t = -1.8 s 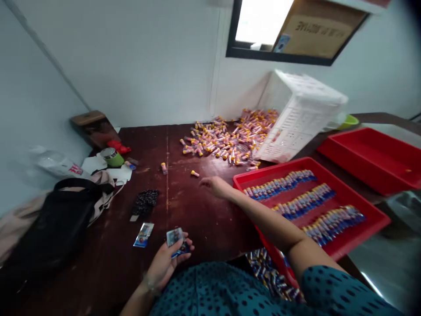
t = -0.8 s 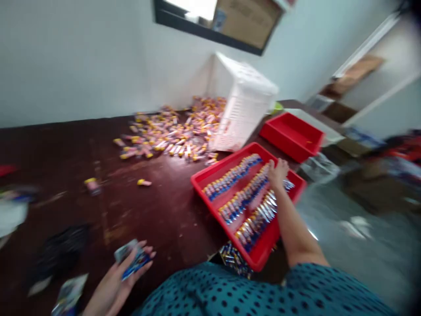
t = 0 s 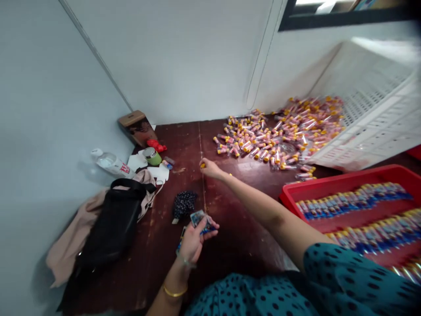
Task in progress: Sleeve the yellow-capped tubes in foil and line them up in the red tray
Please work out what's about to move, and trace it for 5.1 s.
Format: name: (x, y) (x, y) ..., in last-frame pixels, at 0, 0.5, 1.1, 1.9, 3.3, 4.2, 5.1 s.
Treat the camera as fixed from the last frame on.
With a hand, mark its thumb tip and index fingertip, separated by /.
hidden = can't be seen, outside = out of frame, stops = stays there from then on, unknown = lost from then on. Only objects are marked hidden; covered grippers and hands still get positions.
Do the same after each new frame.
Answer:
stack of blue foil sleeves: (201, 222) (218, 229) (244, 241) (257, 245) (250, 218) (231, 211) (244, 225)
yellow-capped pink tube: (203, 164) (247, 231) (343, 271) (308, 264) hidden hidden hidden
yellow-capped pink tube: hidden hidden hidden hidden hidden (253, 168) (268, 223)
left hand: (209, 216)/(210, 217) (226, 230)/(225, 226) (261, 254)/(250, 247) (270, 249)/(266, 242) (261, 219)/(255, 220) (241, 209)/(238, 208) (256, 225)/(250, 222)
right hand: (202, 170)/(199, 166) (226, 219)/(230, 222) (282, 219)/(272, 207) (270, 249)/(268, 242) (248, 173)/(246, 172) (253, 172)/(248, 167) (262, 227)/(261, 225)

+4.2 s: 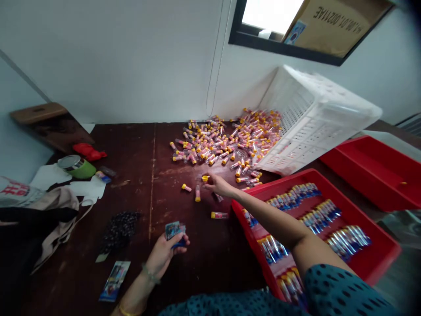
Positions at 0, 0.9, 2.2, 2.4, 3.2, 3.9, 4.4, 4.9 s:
stack of blue foil sleeves: (176, 234) (185, 252) (205, 258) (208, 257) (234, 244) (242, 245) (249, 236) (258, 241)
yellow-capped pink tube: hidden (201, 250) (218, 255) (222, 255) (256, 206) hidden hidden hidden
yellow-capped pink tube: (206, 179) (211, 246) (234, 253) (238, 253) (264, 200) (268, 244) (288, 221) (277, 234)
left hand: (187, 230)/(185, 229) (198, 251)/(195, 246) (217, 261)/(216, 252) (221, 260)/(219, 249) (246, 243)/(244, 244) (255, 251)/(251, 251) (266, 247)/(253, 244) (273, 249)/(266, 244)
right hand: (206, 184)/(202, 178) (204, 252)/(203, 250) (221, 266)/(221, 256) (225, 263)/(225, 254) (255, 201)/(257, 201) (261, 246)/(263, 249) (293, 217)/(283, 206) (283, 230)/(277, 226)

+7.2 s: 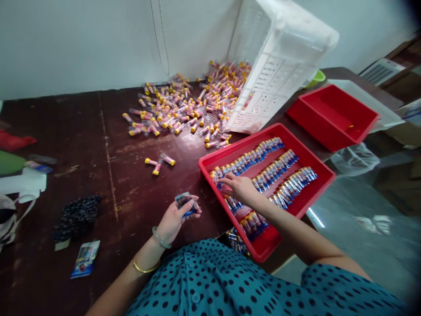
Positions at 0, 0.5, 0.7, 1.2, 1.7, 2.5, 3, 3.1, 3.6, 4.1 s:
stack of blue foil sleeves: (185, 205) (188, 201) (191, 197) (196, 199) stops
yellow-capped pink tube: (224, 182) (229, 170) (216, 185) (223, 170) hidden hidden hidden hidden hidden hidden
left hand: (195, 201)/(197, 199) (197, 197)/(198, 197) (204, 196)/(201, 195) (207, 200)/(204, 197) stops
right hand: (224, 189)/(221, 182) (228, 173)/(223, 171) (216, 189)/(214, 188) (218, 177)/(217, 167) (219, 173)/(212, 169) (219, 171)/(214, 170) (223, 185)/(213, 170) (224, 184)/(214, 169) (226, 177)/(231, 176) (212, 176)/(214, 170)

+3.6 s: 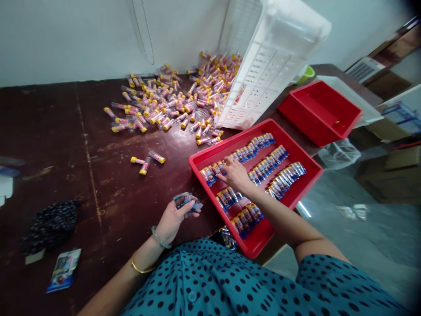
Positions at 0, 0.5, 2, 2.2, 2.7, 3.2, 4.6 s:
stack of blue foil sleeves: (186, 203) (183, 204) (199, 201) (201, 201) (205, 202) (199, 200) (201, 189)
yellow-capped pink tube: hidden hidden (230, 177) (225, 185) (219, 197) (230, 170) (211, 179)
left hand: (197, 201)/(195, 199) (194, 201)/(193, 200) (215, 209)/(209, 212) (216, 210)/(210, 211) (220, 203)/(219, 200) (208, 194)/(212, 194) (211, 185)/(214, 184)
right hand: (217, 175)/(223, 174) (203, 175)/(205, 169) (240, 169)/(235, 164) (236, 175)/(229, 170) (221, 199)/(221, 194) (236, 163)/(233, 166) (214, 178)/(212, 175)

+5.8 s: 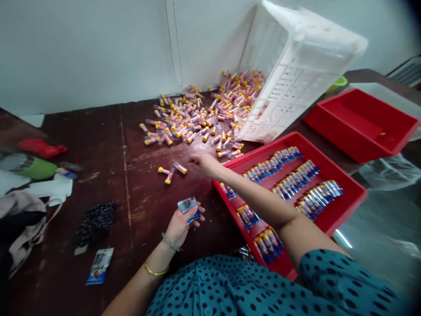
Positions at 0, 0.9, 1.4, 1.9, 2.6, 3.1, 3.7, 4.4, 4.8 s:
stack of blue foil sleeves: (189, 210) (190, 213) (194, 213) (199, 212) (203, 212) (216, 215) (222, 212) (187, 211) (157, 211)
yellow-capped pink tube: (180, 168) (198, 198) (221, 189) (227, 181) (226, 198) (231, 209) (232, 211) hidden hidden
left hand: (200, 206)/(200, 204) (200, 211)/(200, 212) (208, 218)/(203, 220) (213, 218)/(207, 221) (219, 221)/(212, 219) (230, 218)/(228, 216) (236, 215)/(232, 211) (197, 204)/(198, 206) (164, 206)/(166, 206)
right hand: (191, 165)/(191, 166) (198, 206)/(197, 205) (229, 182)/(227, 178) (226, 184)/(226, 187) (233, 190)/(232, 186) (235, 212)/(235, 206) (236, 216)/(235, 213) (228, 163)/(227, 161) (167, 184)/(164, 184)

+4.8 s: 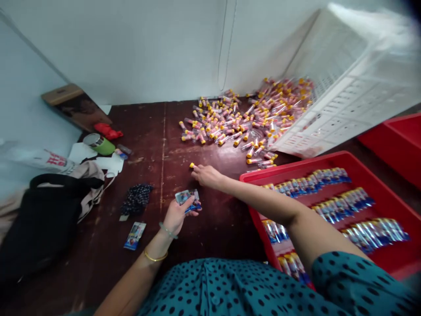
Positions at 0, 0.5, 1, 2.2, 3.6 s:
stack of blue foil sleeves: (189, 201) (207, 203) (222, 206) (241, 209) (238, 210)
yellow-capped pink tube: (199, 174) (217, 192) (249, 190) (257, 205) (274, 188)
left hand: (197, 197)/(196, 198) (216, 204)/(215, 203) (236, 215)/(226, 215) (255, 218)/(251, 214) (249, 207)/(249, 208)
right hand: (197, 179)/(194, 177) (216, 199)/(217, 201) (261, 183)/(256, 179) (266, 202)/(265, 197) (279, 183)/(278, 176)

